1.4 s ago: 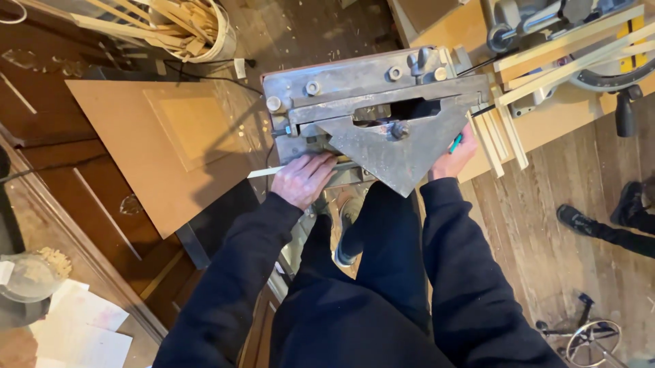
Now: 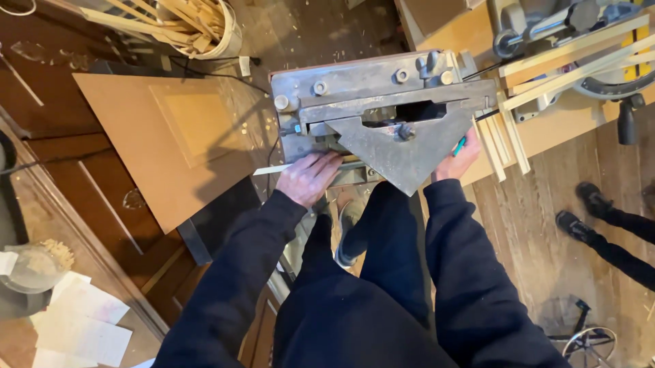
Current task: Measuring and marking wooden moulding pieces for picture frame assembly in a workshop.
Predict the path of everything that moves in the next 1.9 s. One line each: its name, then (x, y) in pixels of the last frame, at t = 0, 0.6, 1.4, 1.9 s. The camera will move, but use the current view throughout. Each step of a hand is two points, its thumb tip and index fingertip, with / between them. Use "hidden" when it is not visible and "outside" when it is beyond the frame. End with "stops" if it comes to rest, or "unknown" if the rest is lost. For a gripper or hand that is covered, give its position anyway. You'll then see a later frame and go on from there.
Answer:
right hand: (445, 125)/(451, 118) (458, 125)/(453, 132) (447, 130)/(454, 122) (446, 132)/(452, 126)

